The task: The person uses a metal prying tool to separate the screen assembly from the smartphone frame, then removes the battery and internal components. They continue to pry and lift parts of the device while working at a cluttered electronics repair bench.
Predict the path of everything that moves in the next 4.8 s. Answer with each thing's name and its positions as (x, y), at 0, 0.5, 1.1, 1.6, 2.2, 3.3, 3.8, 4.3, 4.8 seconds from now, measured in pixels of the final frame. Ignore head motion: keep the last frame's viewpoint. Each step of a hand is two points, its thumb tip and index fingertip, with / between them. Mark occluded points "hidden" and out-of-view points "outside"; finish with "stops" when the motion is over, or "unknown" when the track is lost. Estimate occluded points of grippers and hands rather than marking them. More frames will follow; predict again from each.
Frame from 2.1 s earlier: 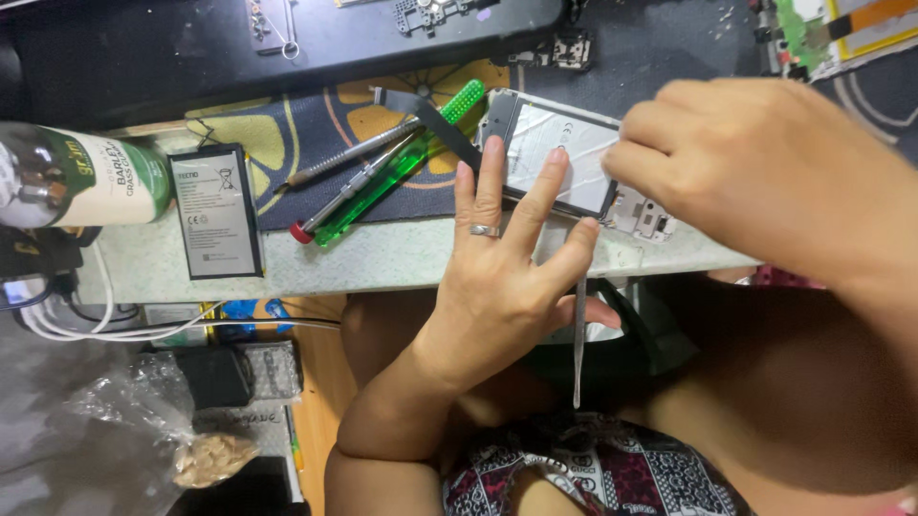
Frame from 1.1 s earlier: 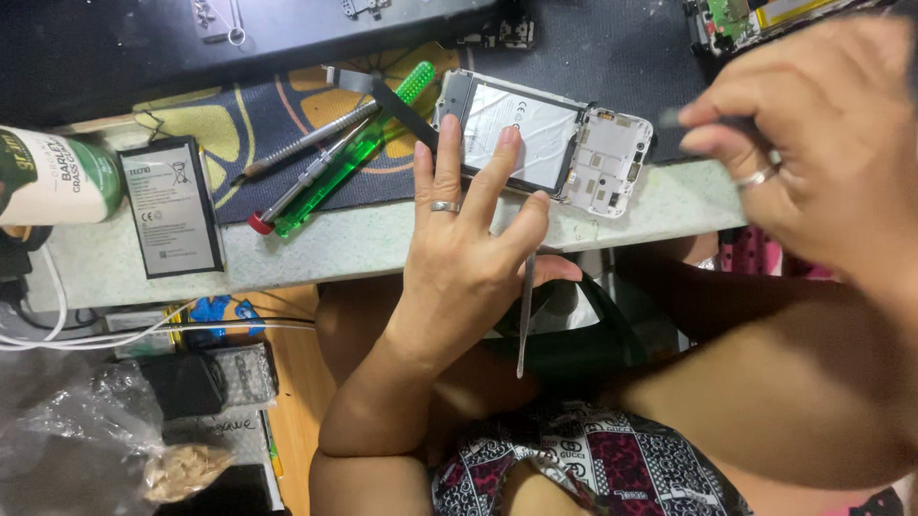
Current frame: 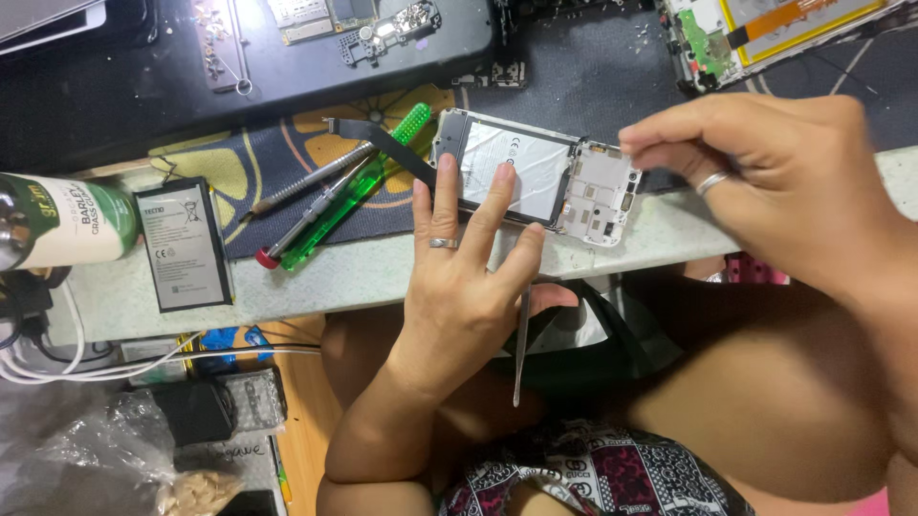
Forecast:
metal prying tool: (524, 315) (519, 314) (516, 318) (507, 337) (517, 343) (514, 352) (523, 329) (503, 378) (503, 380)
left hand: (578, 302)/(531, 230) (570, 290)/(531, 227) (541, 246)/(530, 225) (540, 240)/(526, 230) (533, 257)/(532, 228) (540, 238)/(529, 224) (543, 277)/(530, 227) (538, 265)/(513, 276) (523, 277)/(522, 246)
right hand: (671, 158)/(647, 136) (670, 288)/(626, 258) (583, 246)/(584, 132) (583, 248)/(577, 135) (586, 245)/(572, 121) (583, 248)/(572, 112) (580, 245)/(575, 109) (550, 247)/(541, 158) (542, 237)/(542, 155)

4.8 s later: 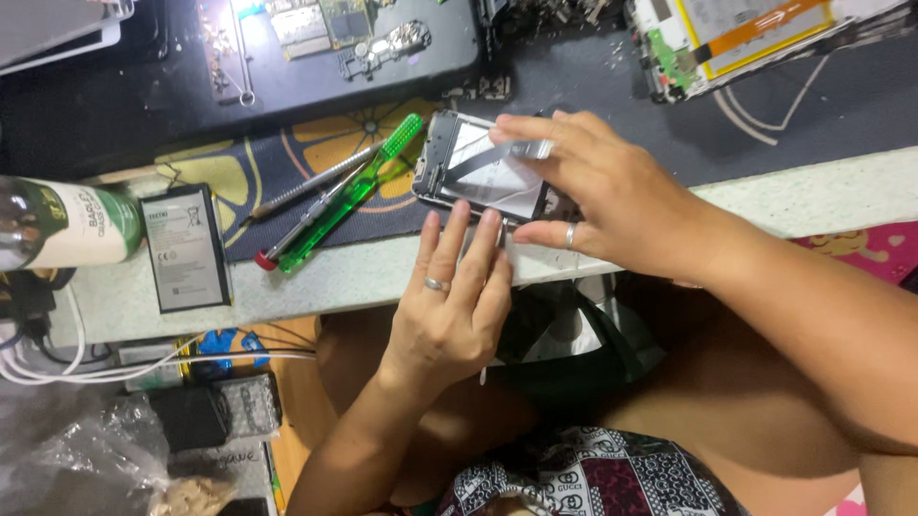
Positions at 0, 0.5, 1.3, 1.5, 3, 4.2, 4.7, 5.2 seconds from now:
metal prying tool: (483, 374) (477, 360) (484, 356) (486, 355) (468, 364) (479, 342) (476, 344) hidden
left hand: (502, 277)/(501, 248) (509, 259)/(492, 256) (515, 246)/(493, 250) (519, 243)/(495, 244) (491, 262)/(480, 253) (499, 231)/(480, 231) (497, 235)/(480, 235) (508, 242)/(488, 220)
right hand: (520, 240)/(517, 164) (524, 243)/(506, 154) (533, 235)/(514, 173) (533, 238)/(514, 170) (528, 227)/(512, 143) (531, 234)/(502, 147) (528, 231)/(501, 138) (519, 232)/(496, 136)

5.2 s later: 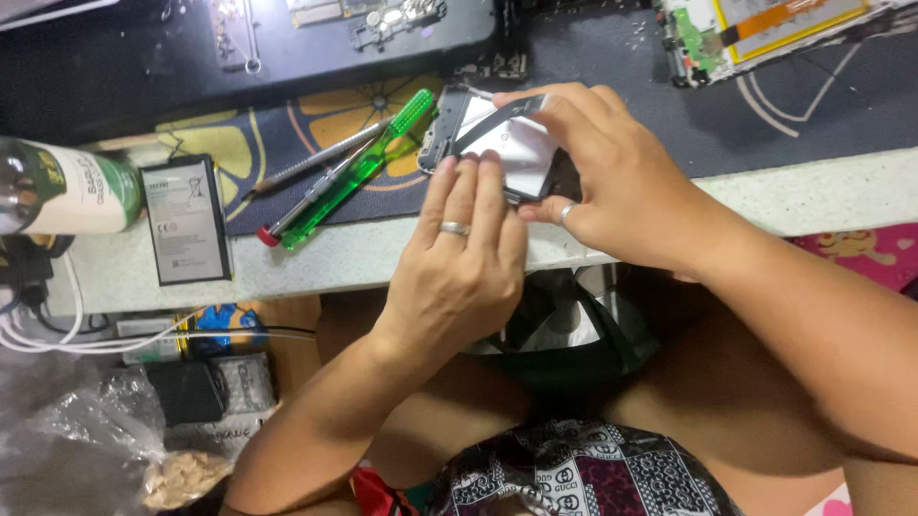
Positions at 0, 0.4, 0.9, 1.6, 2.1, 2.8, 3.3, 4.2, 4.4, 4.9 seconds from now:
silver foil-wrapped phone battery: (506, 146) (511, 150) (514, 149) (517, 150) (508, 152) (495, 119) (407, 94) (512, 117) (599, 62) (611, 45)
metal prying tool: hidden hidden hidden (450, 328) (438, 312) (422, 290) (339, 238) (434, 209) (361, 201) (458, 218)
left hand: (515, 226)/(496, 202) (522, 229)/(494, 226) (507, 229)/(491, 222) (488, 220)/(477, 208) (492, 220)/(480, 213) (463, 178)/(457, 175) (401, 175)/(384, 179) (430, 226)/(426, 200) (334, 238)/(352, 183) (505, 219)/(494, 207)
right hand: (526, 217)/(510, 114) (543, 216)/(533, 124) (553, 214)/(526, 97) (530, 222)/(538, 61) (534, 219)/(524, 81) (521, 230)/(542, 63) (532, 228)/(525, 105) (523, 185)/(518, 89) (587, 116)/(592, 21) (597, 80)/(602, 16)

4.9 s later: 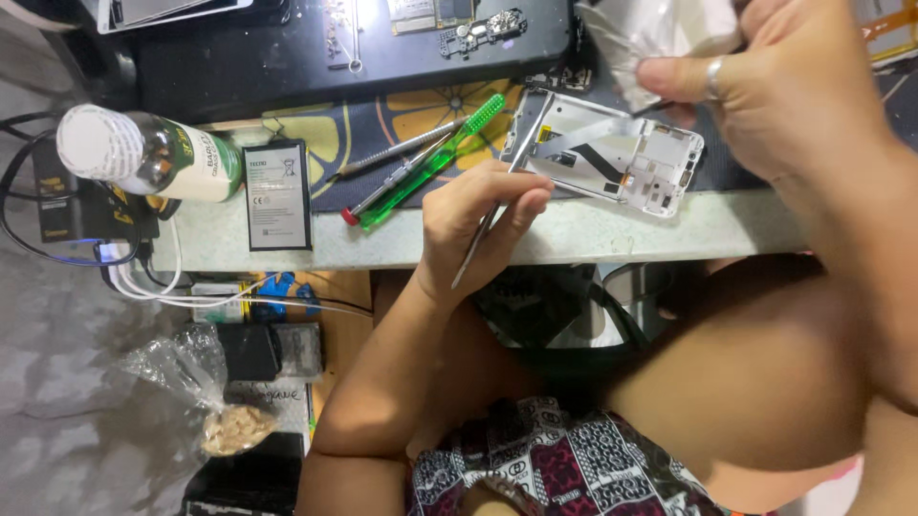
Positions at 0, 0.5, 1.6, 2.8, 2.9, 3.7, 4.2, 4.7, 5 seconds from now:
silver foil-wrapped phone battery: (657, 40) (550, 135) (520, 131) (580, 180) (561, 171) (256, 169) stops
metal prying tool: (502, 191) (466, 161) (455, 156) (486, 182) (450, 192) (225, 224) (515, 130) (488, 135) (492, 138)
left hand: (545, 195)/(536, 182) (530, 180)/(501, 155) (495, 162)/(490, 131) (540, 267)/(515, 187) (528, 259)/(483, 189) (315, 197)/(268, 203) (557, 147)/(528, 142) (520, 136)/(508, 133) (521, 137)/(513, 134)
right hand: (640, 73)/(650, 18) (554, 211)/(542, 116) (544, 177)/(521, 123) (573, 194)/(553, 155) (596, 177)/(565, 97) (685, 184)/(694, 148) (647, 215)/(646, 172) (693, 196)/(640, 169) (674, 201)/(642, 179)

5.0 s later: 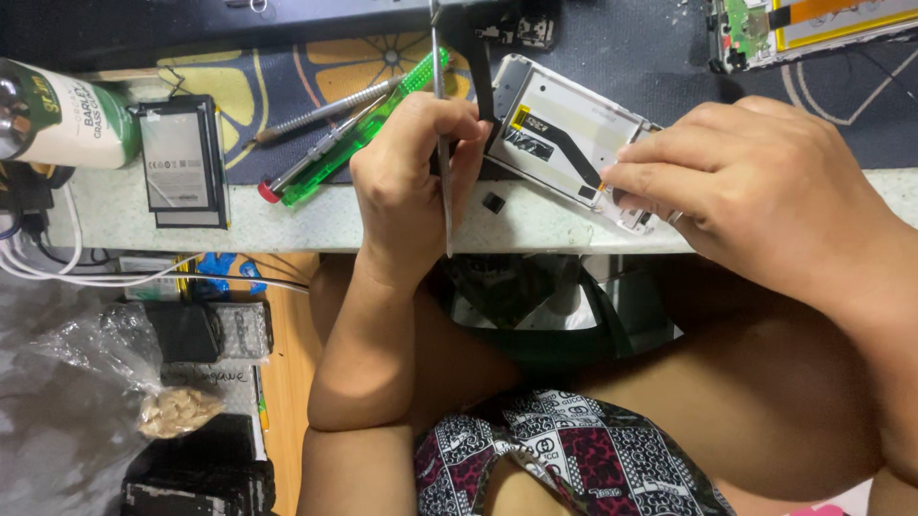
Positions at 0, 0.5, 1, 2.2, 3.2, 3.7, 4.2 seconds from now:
opened smartphone frame: (579, 145) (579, 153) (584, 155) (570, 166) (593, 148) (586, 158) (571, 154)
metal prying tool: (442, 126) (448, 117) (451, 121) (473, 123) (488, 127) (472, 131) (398, 164)
left hand: (479, 122)/(464, 122) (485, 115)/(468, 115) (486, 116)/(472, 119) (494, 122)/(498, 117) (514, 136)/(510, 136) (508, 132)/(504, 131) (440, 140)/(429, 114)
right hand: (658, 200)/(621, 175) (652, 213)/(606, 192) (630, 197)/(601, 174) (620, 78)/(615, 82) (583, 155)/(582, 149) (584, 212)/(580, 161) (565, 187)/(588, 109)

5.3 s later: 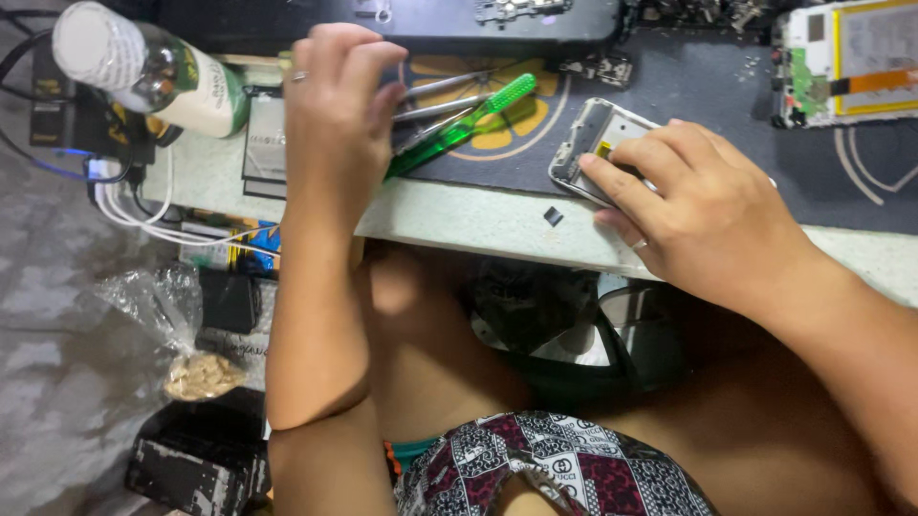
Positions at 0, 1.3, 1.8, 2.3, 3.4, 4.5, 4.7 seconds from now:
red-capped precision screwdriver: (423, 135) (384, 131) (537, 39) hidden (660, 37) (655, 32) outside
left hand: (392, 92)/(388, 60) (380, 139)/(368, 133) (537, 96)/(560, 25) (642, 40)/outside (630, 71)/outside (643, 80)/outside (632, 46)/outside
right hand: (606, 221)/(588, 164) (611, 225)/(592, 169) (628, 213)/(612, 165) (626, 208)/(609, 154) (634, 216)/(611, 161) (633, 213)/(618, 165) (638, 222)/(607, 160)

